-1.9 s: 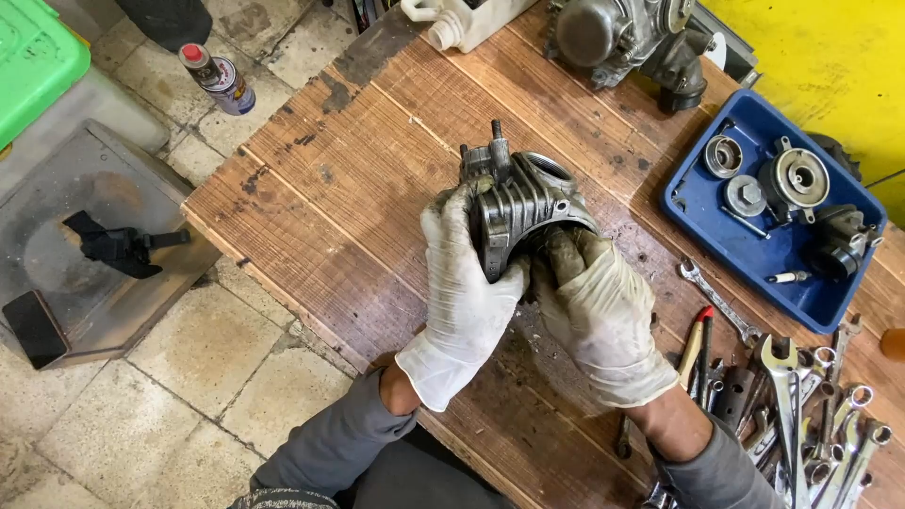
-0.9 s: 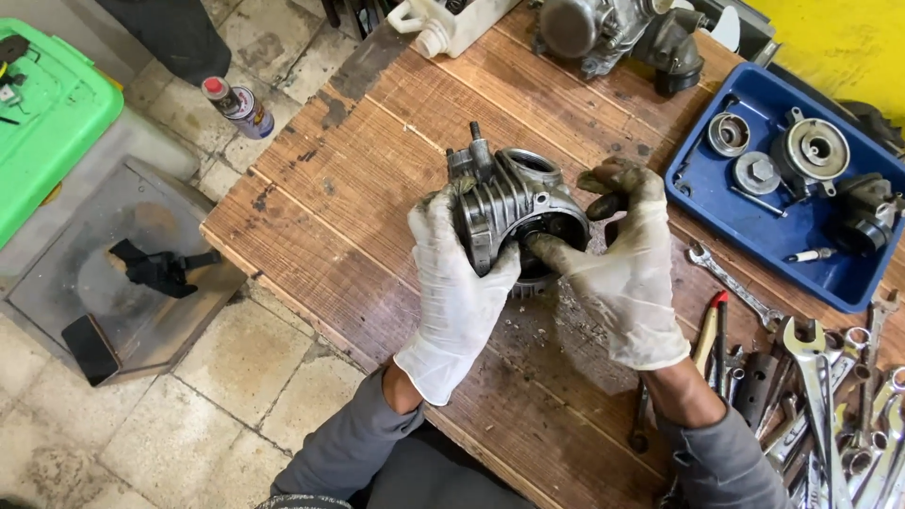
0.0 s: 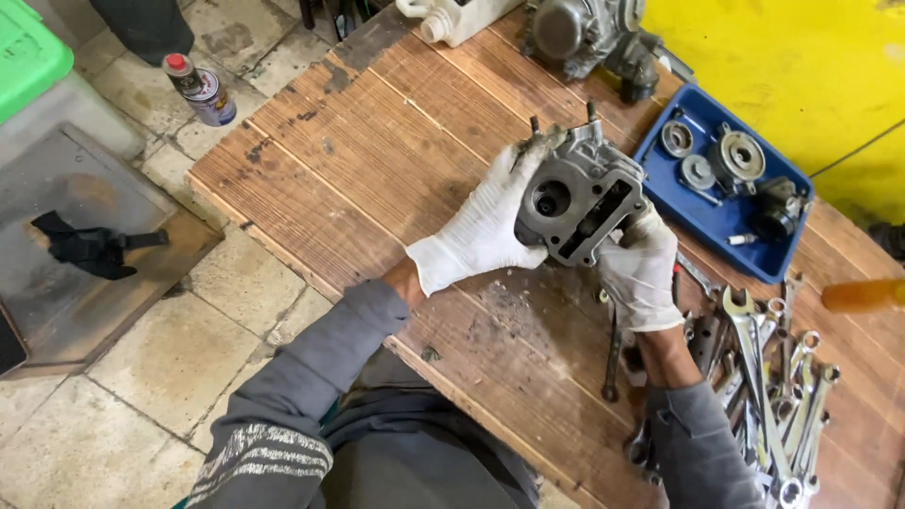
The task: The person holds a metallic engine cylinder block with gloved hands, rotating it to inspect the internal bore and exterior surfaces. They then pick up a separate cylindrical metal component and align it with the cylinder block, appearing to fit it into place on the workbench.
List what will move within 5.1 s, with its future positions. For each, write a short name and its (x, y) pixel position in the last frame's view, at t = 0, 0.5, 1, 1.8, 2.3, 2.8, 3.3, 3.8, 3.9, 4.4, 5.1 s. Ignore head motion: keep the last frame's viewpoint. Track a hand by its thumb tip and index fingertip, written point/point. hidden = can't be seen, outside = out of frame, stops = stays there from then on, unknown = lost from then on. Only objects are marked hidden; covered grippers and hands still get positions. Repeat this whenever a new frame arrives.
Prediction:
gray finned metal cylinder head: (580, 198) (565, 209) (574, 209) (555, 202) (570, 202) (565, 199) (561, 194) stops
thin steel engine valve: (676, 113) (676, 113) (676, 113) (701, 112) (720, 110) (649, 150) (560, 200) (557, 201) (558, 199) (555, 199) (543, 213)
left hand: (542, 252)/(550, 136) (529, 265)/(537, 160) (548, 270)/(545, 159) (529, 264)/(504, 154) (541, 267)/(511, 155) (520, 247)/(497, 179) (514, 245)/(495, 181) (511, 246)/(497, 177) (514, 247)/(496, 180) (517, 247)/(493, 180) (523, 243)/(491, 171)
right hand: (598, 210)/(604, 199) (626, 220)/(607, 218) (785, 202)/(779, 179) (715, 93)/(701, 99) (756, 88)/(754, 81) (598, 268)/(621, 257) (556, 210)/(565, 193) (559, 210)/(565, 196) (559, 208)/(564, 196) (549, 204)/(560, 200) (618, 202)/(593, 201)

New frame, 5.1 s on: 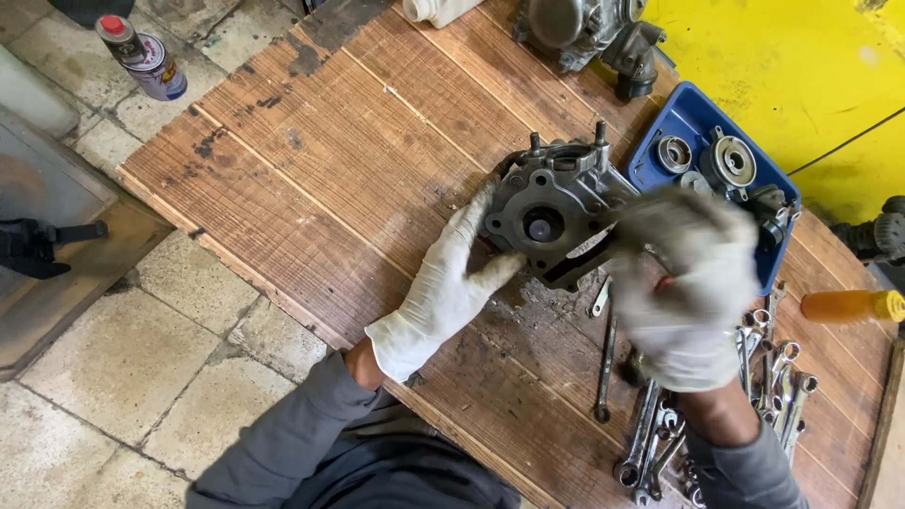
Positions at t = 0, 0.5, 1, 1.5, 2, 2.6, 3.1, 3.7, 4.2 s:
gray finned metal cylinder head: (559, 211) (565, 213) (526, 216) (546, 213) (564, 215) (577, 196) (606, 179) stops
thin steel engine valve: hidden hidden hidden hidden hidden (560, 232) (599, 205) (598, 208) hidden
left hand: (521, 264)/(487, 182) (541, 230)/(523, 190) (505, 240)/(480, 203) (529, 234)/(501, 188) (534, 232)/(511, 196) (546, 202)/(514, 155) (575, 186)/(550, 134) (569, 189)/(543, 141) (571, 189)/(544, 141)
right hand: (638, 231)/(611, 230) (831, 225)/(864, 181) (739, 209)/(743, 203) (716, 209)/(717, 204) (710, 287)/(739, 290) (542, 270)/(571, 261) (578, 236)/(602, 222) (584, 233)/(601, 215) (595, 201)/(604, 185)

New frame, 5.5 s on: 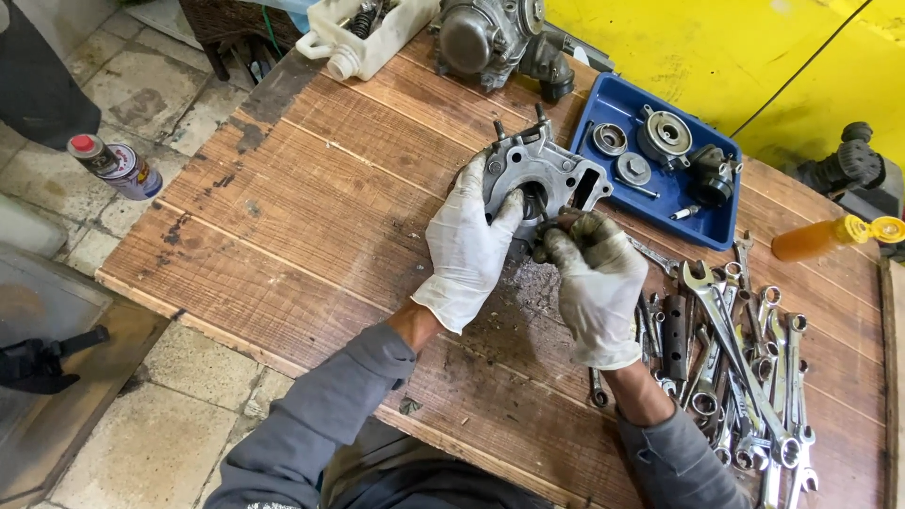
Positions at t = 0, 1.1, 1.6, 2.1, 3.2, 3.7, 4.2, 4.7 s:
gray finned metal cylinder head: (543, 181) (543, 180) (517, 190) (489, 212) (506, 219) stops
left hand: (515, 195)/(483, 155) (515, 198)/(484, 157) (491, 197)/(463, 159) (474, 223)/(453, 172) (464, 206)/(464, 178) (463, 206)/(462, 179) (479, 227)/(448, 168) (473, 235)/(483, 220)
right hand: (535, 228)/(550, 213) (530, 216)/(542, 202) (512, 206)/(553, 140) (491, 235)/(527, 197) (514, 225)/(535, 229) (530, 219)/(532, 224) (519, 219)/(541, 217) (523, 214)/(538, 220)

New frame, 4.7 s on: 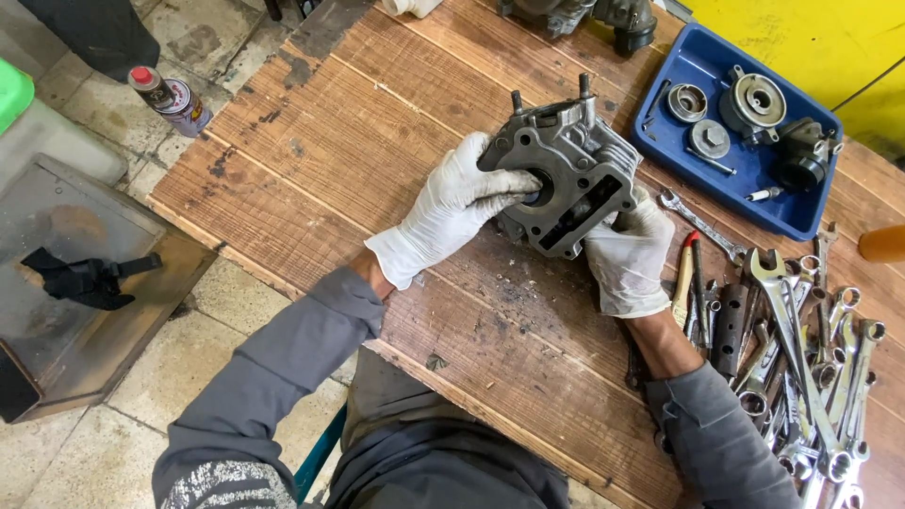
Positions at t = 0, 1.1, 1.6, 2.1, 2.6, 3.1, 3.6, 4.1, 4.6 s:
left hand: (522, 192)/(537, 176) (526, 195)/(510, 121) (534, 183)/(512, 111) (548, 168)/(535, 139) (536, 161)/(526, 138) (535, 192)/(510, 114) (533, 195)/(513, 117) (537, 187)/(521, 120) (542, 188)/(529, 139)
right hand: (580, 175)/(597, 182) (591, 196)/(580, 181) (585, 200)/(598, 173) (582, 182)/(586, 189) (597, 176)/(584, 188) (609, 196)/(616, 166) (593, 197)/(591, 176) (599, 169)/(587, 180) (573, 177)/(583, 175)

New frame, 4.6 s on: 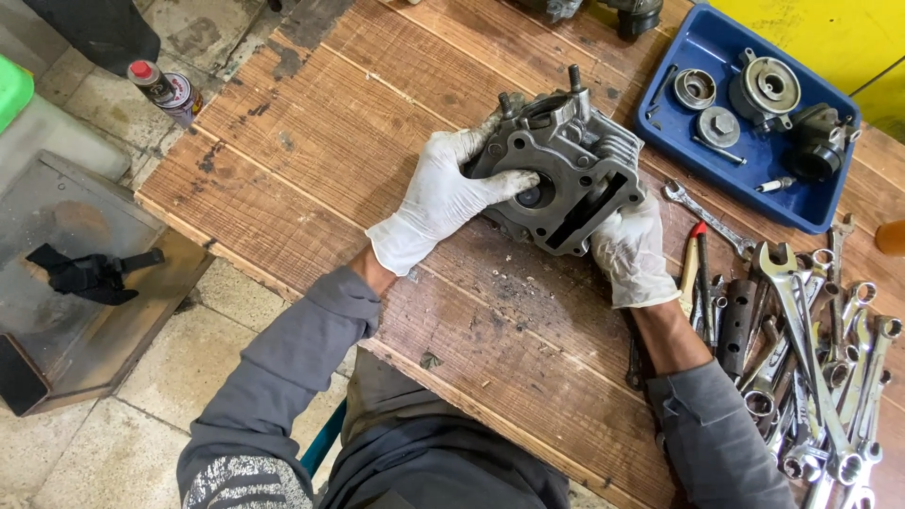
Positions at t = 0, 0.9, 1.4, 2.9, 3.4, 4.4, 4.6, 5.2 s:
left hand: (536, 182)/(524, 130) (540, 180)/(523, 135) (543, 197)/(531, 126) (530, 198)/(545, 168) (532, 192)/(546, 160) (534, 191)/(548, 153) (531, 192)/(545, 151) (527, 196)/(547, 161)
right hand: (571, 170)/(582, 167) (576, 177)/(583, 179) (579, 182)/(599, 165) (636, 158)/(635, 149) (628, 180)/(621, 162) (619, 196)/(619, 159) (618, 200)/(617, 159) (578, 182)/(595, 163)

